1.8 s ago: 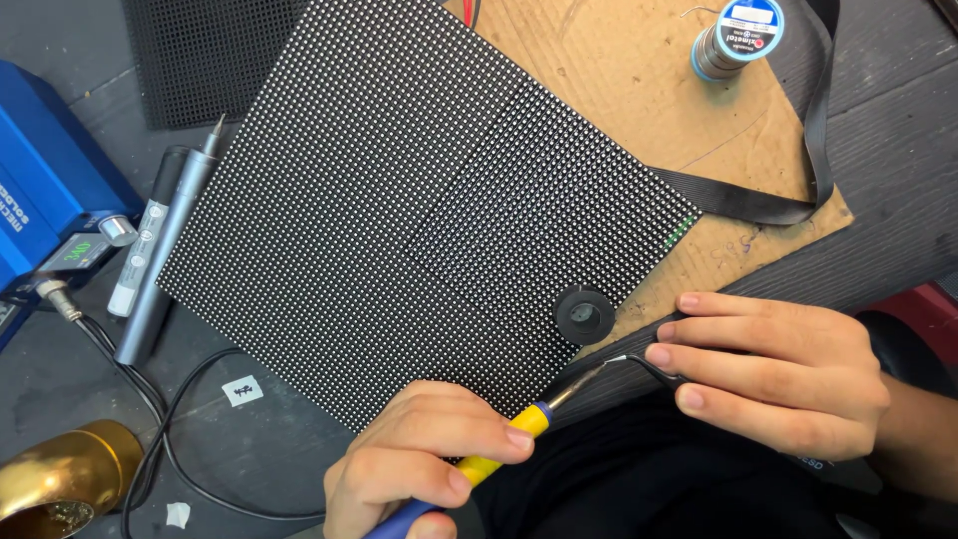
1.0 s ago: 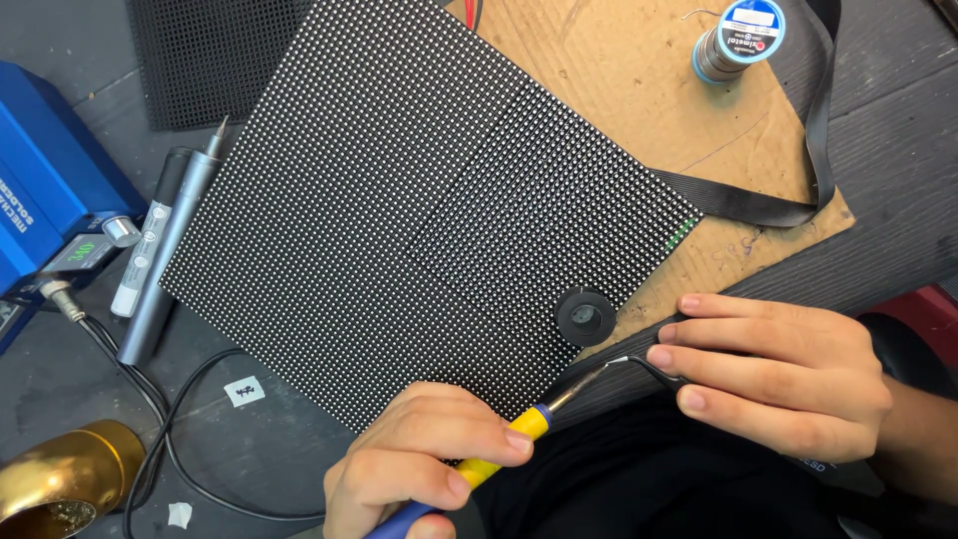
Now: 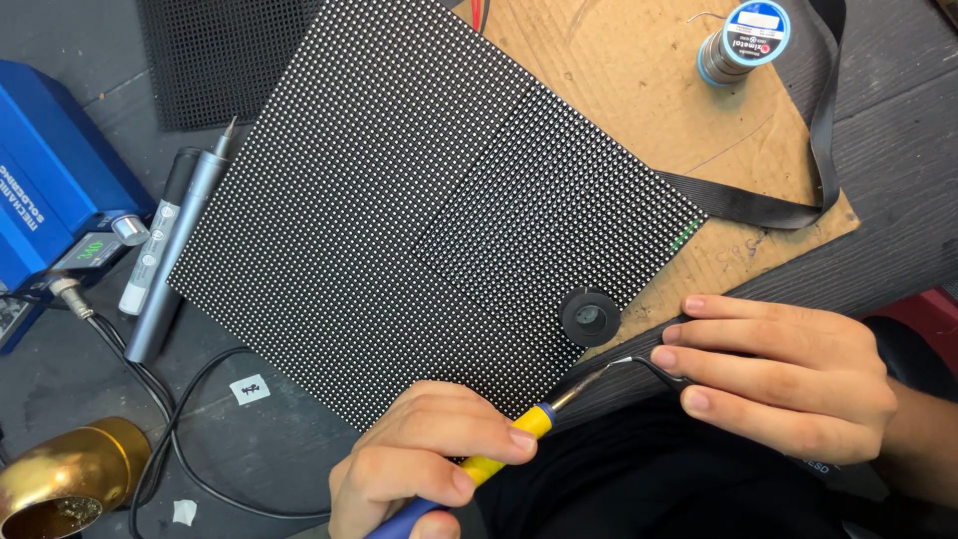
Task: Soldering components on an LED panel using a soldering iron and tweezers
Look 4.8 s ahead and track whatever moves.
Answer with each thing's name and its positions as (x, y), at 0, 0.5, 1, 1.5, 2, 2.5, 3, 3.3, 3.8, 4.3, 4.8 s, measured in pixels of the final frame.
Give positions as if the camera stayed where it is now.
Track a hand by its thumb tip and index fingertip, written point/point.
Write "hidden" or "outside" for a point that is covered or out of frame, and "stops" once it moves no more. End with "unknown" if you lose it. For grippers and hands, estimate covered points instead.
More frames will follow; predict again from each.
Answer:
blue and yellow soldering iron: (486, 461) (488, 461) (489, 463) (488, 465) (486, 466) (485, 465) (473, 468) outside hidden outside outside
black curved tweezers: (677, 382) (676, 382) (677, 382) (677, 382) (676, 382) (675, 382) (676, 386) (709, 408) (716, 232) (700, 183) (692, 195)
left hand: (433, 521)/(460, 485) (434, 524)/(461, 487) (434, 522)/(460, 489) (434, 522)/(460, 489) (430, 522)/(456, 491) (429, 520)/(455, 491) (430, 515)/(449, 492) outside/(401, 535) unknown
right hand: (716, 409)/(696, 393) (713, 409)/(694, 394) (714, 410)/(693, 393) (717, 410)/(695, 393) (714, 410)/(693, 393) (716, 412)/(694, 394) (716, 410)/(696, 394) (736, 443)/(709, 402) (732, 235)/(692, 229) (710, 177)/(680, 183) (704, 190)/(672, 196)

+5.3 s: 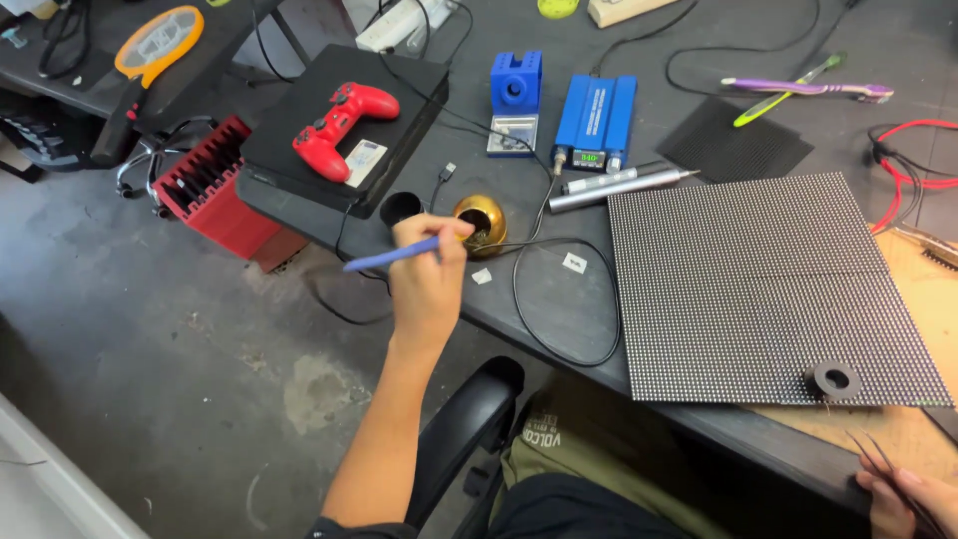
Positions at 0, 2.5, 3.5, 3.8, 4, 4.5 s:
blue and yellow soldering iron: (433, 243) outside outside outside outside outside
black curved tweezers: (892, 481) hidden outside outside outside outside
black LED panel: (757, 287) (757, 287) (773, 308) stops
small black wire spool: (834, 380) (834, 380) (945, 363) outside outside outside
right hand: (905, 479)/(870, 465) outside outside outside outside outside

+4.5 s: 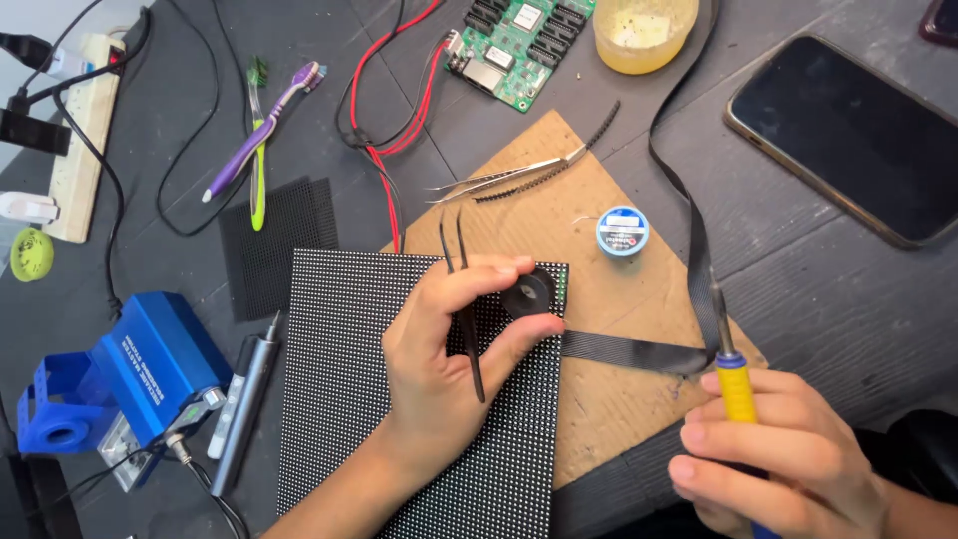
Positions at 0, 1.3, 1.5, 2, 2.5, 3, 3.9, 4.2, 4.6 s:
blue and yellow soldering iron: (747, 449) (614, 304) (613, 306) (622, 301) (625, 299) (633, 297) (634, 303) (630, 306) (628, 307)
black curved tweezers: (465, 322) (446, 326) (447, 326) (420, 344) (435, 347) (453, 363) (450, 353) (441, 351) (444, 347)
small black wire spool: (527, 292) (508, 302) (500, 305) (487, 294) stops
left hand: (555, 330)/(501, 280) (521, 329)/(477, 293) (513, 321)/(476, 288) (458, 320)/(461, 302) (473, 340)/(506, 318) (503, 353)/(497, 344) (496, 340)/(472, 342) stops
right hand: (696, 488)/(685, 464) (553, 333)/(558, 321) (557, 328)/(559, 321) (558, 330)/(566, 319) (563, 329)/(565, 312) (571, 325)/(573, 307) (570, 328)/(570, 311) (562, 327)/(564, 316) (563, 332)/(564, 318)

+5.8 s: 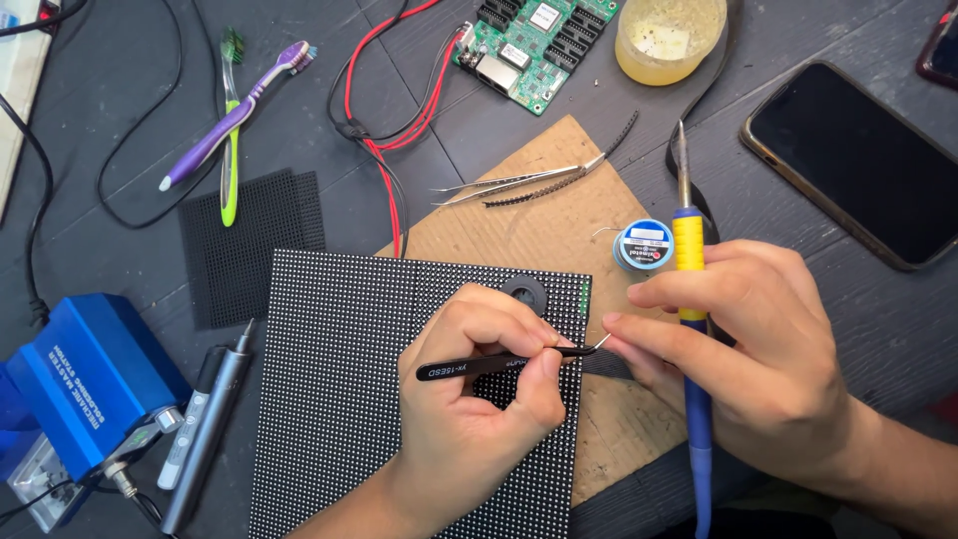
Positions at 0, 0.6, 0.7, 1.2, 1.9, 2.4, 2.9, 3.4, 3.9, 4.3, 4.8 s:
blue and yellow soldering iron: (692, 317) (692, 315) (692, 316) (691, 318) (693, 317) (741, 339) (771, 420) (713, 476) (670, 505) (661, 471) (667, 472)
black curved tweezers: (500, 361) (497, 362) (497, 363) (506, 361) (498, 352) (495, 342) (503, 316) (526, 318) (556, 327) (563, 339) (594, 360)
small black wire spool: (522, 295) (522, 295) (522, 295) (522, 295) (522, 295) (522, 295) (495, 239) (515, 243) stops
left hand: (554, 347)/(533, 354) (554, 347)/(533, 355) (554, 347)/(533, 355) (564, 351)/(541, 352) (551, 343)/(534, 344) (542, 330)/(525, 330) (539, 307)/(522, 305) (555, 313)/(553, 303) (584, 321)/(586, 311) (594, 324)/(599, 318) (627, 334)/(620, 322)
right hand: (617, 334)/(620, 328) (608, 337)/(625, 331) (613, 338)/(632, 333) (623, 340)/(627, 333) (613, 338)/(632, 335) (686, 360)/(678, 349) (760, 494)/(720, 438) (708, 515)/(666, 478) (677, 519)/(650, 536) (672, 522)/(625, 492) (675, 499)/(649, 515)

